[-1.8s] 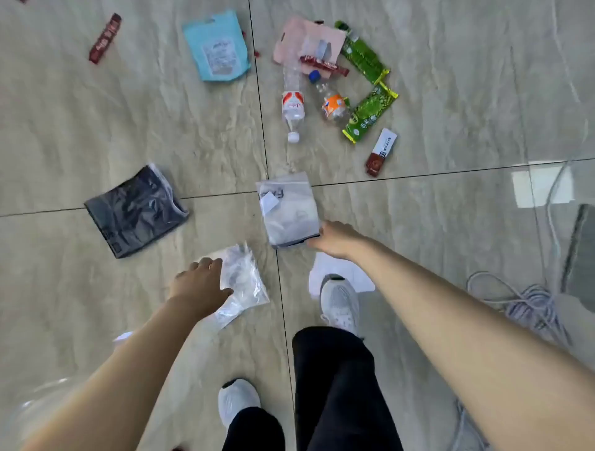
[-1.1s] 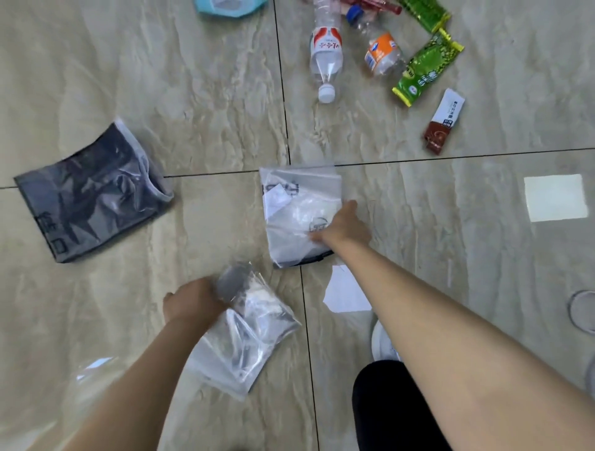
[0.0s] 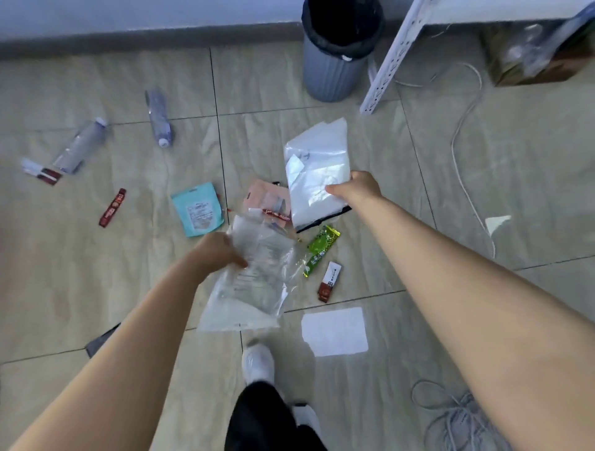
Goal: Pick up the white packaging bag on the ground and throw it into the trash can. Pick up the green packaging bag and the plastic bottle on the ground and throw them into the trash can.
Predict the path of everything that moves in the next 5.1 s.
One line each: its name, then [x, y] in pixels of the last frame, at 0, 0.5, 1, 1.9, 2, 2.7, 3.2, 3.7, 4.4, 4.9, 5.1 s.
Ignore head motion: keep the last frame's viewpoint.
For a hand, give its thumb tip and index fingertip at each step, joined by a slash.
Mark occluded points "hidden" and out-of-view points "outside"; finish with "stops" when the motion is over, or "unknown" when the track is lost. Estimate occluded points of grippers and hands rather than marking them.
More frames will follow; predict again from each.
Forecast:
white plastic packaging bag: [317, 174] [325, 53] [352, 2] [334, 40] stops
clear plastic packaging bag: [251, 273] [269, 140] [330, 44] [342, 34] stops
green wrapper with bean picture: [319, 249] [319, 249] [319, 249] [319, 249] [319, 249] [319, 249] [319, 249] [315, 255] [297, 211] [291, 219] [302, 228]
green wrapper with barcode: [310, 205] [310, 205] [310, 205] [310, 205] [310, 205] [310, 205] [310, 205] [310, 205] [310, 205] [297, 192] [303, 200]
small bottle with orange label and blue cap: [285, 244] [285, 244] [285, 244] [285, 244] [285, 244] [285, 244] [285, 244] [283, 246] [263, 236] stops
left hand: [249, 267]/[234, 256] [257, 111]/[253, 103] [324, 6]/[321, 2] outside outside [287, 198]/[274, 188] [293, 249]/[270, 250] [293, 246]/[284, 251] [274, 238]/[254, 237] [271, 236]/[257, 231] [269, 236]/[255, 231]
right hand: [323, 188]/[331, 183] [337, 31]/[341, 35] outside outside outside [323, 164]/[336, 171] [320, 246]/[329, 253] [317, 253]/[326, 251] [298, 207]/[306, 207] [291, 208]/[297, 203] [294, 218]/[300, 216]

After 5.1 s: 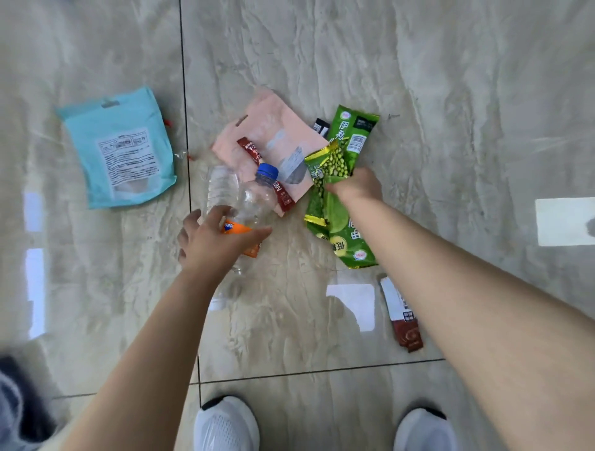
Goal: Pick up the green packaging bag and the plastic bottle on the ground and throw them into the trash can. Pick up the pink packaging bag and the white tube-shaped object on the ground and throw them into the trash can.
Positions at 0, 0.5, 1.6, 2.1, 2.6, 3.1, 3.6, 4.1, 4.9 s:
green wrapper with bean picture: [338, 206] [397, 184] outside outside outside stops
green wrapper with barcode: [346, 149] [395, 100] outside outside outside stops
small bottle with orange label and blue cap: [248, 219] [257, 164] hidden outside outside hidden hidden hidden hidden
white and brown sachet: [401, 312] [401, 312] [401, 312] [401, 312] [401, 312] [401, 312] [401, 312] [394, 302] [369, 131]
left hand: [269, 227]/[238, 210] [288, 166]/[244, 171] unknown
right hand: [326, 185]/[339, 181] [379, 146]/[391, 148] unknown

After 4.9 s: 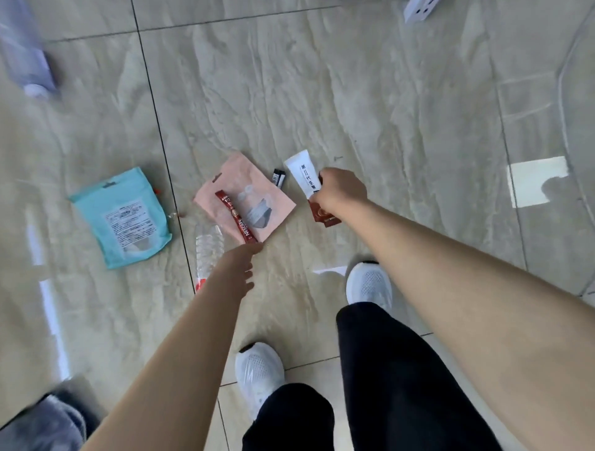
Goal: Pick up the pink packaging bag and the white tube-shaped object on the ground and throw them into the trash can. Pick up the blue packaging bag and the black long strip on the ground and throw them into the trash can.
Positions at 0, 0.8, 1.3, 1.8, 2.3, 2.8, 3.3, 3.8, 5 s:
pink packaging bag: [244, 201] [254, 185] outside outside outside outside outside stops
red Nescafe stick sachet: [236, 218] [231, 199] outside outside outside hidden hidden hidden hidden
white and brown sachet: [313, 188] [313, 145] outside outside outside hidden hidden hidden hidden
light blue packaging bag: [123, 218] [123, 218] [123, 218] [123, 218] [123, 218] [123, 218] [123, 218] [123, 218] [140, 215]
black stick sachet: [278, 179] [278, 179] [278, 179] [278, 179] [278, 179] [278, 179] [278, 179] [278, 179] [199, 172]
left hand: [267, 245]/[256, 256] [257, 202]/[250, 207] outside outside outside outside outside [196, 193]/[175, 192] [140, 201]/[102, 214]
right hand: [319, 201]/[319, 194] [312, 156]/[316, 150] outside outside outside outside outside [250, 166]/[262, 181] [182, 172]/[189, 165]

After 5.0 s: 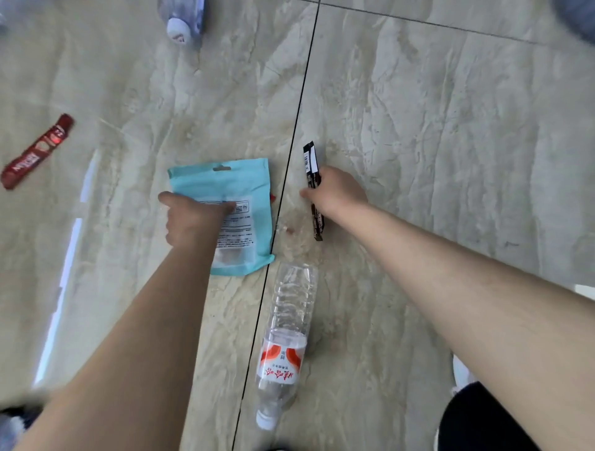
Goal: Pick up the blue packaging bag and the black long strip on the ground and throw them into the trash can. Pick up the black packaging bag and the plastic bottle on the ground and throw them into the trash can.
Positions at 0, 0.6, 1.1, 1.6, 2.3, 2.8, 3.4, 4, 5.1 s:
light blue packaging bag: [224, 217] [222, 195] hidden hidden outside stops
black stick sachet: [314, 191] [362, 169] hidden hidden hidden hidden hidden hidden hidden
clear bottle with red and white label: [285, 344] [285, 344] [285, 344] [285, 344] [285, 344] [285, 344] [285, 344] [285, 344] [66, 412]
black packaging bag: outside outside outside outside outside outside outside outside [11, 447]
left hand: [233, 201]/[182, 200] [230, 187]/[219, 182] unknown
right hand: [300, 186]/[309, 180] [344, 168]/[361, 171] unknown

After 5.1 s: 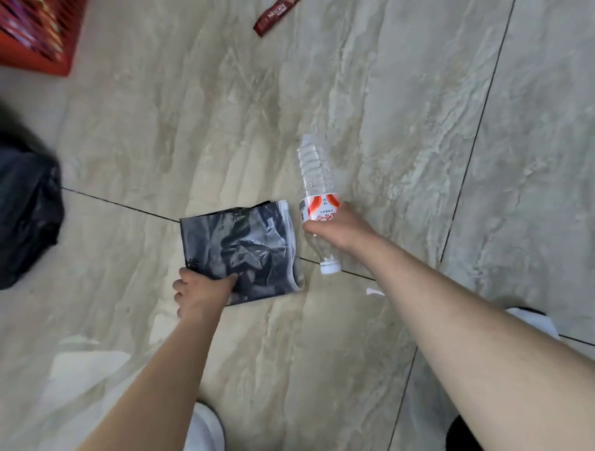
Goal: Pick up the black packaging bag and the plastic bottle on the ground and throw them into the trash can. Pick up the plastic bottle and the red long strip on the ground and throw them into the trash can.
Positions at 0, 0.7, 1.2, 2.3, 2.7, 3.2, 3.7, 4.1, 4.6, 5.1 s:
clear bottle with red and white label: [319, 203] [484, 82] hidden hidden hidden hidden hidden hidden hidden hidden
black packaging bag: [240, 252] [332, 201] hidden hidden outside outside stops
red stick sachet: [275, 14] [275, 14] [275, 14] [275, 14] [275, 14] [275, 14] [275, 14] [280, 14] [286, 15] outside
left hand: [237, 274]/[188, 277] [314, 242]/[299, 237] unknown
right hand: [303, 226]/[316, 213] [446, 107]/[484, 102] unknown

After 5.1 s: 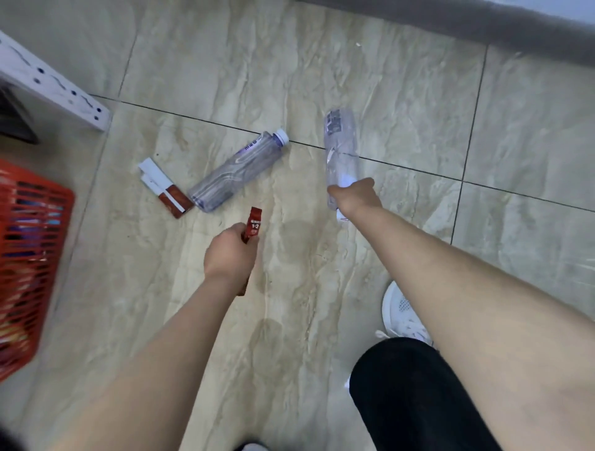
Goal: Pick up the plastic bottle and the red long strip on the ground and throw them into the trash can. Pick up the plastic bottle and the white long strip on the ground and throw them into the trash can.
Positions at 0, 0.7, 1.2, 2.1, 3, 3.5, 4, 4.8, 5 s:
red stick sachet: [248, 251] outside outside hidden hidden hidden hidden hidden hidden
clear bottle with white cap: [342, 163] outside outside outside outside stops
clear bottle with purple label: [238, 171] [238, 171] [238, 171] [238, 171] [238, 171] [238, 171] [244, 173] [320, 159] [465, 142]
torn white and brown sachet: [165, 187] [165, 187] [165, 187] [165, 187] [165, 187] [165, 187] [168, 191] [200, 121] [314, 50]
left hand: [253, 235]/[251, 243] outside outside outside outside [216, 109]/[199, 111] [170, 189]/[153, 193] [178, 130]/[159, 124] [299, 34]/[279, 24]
right hand: [334, 189]/[355, 190] outside outside outside outside [313, 78]/[335, 119] [224, 149]/[259, 176] [294, 114]/[333, 148] [490, 45]/[489, 128]

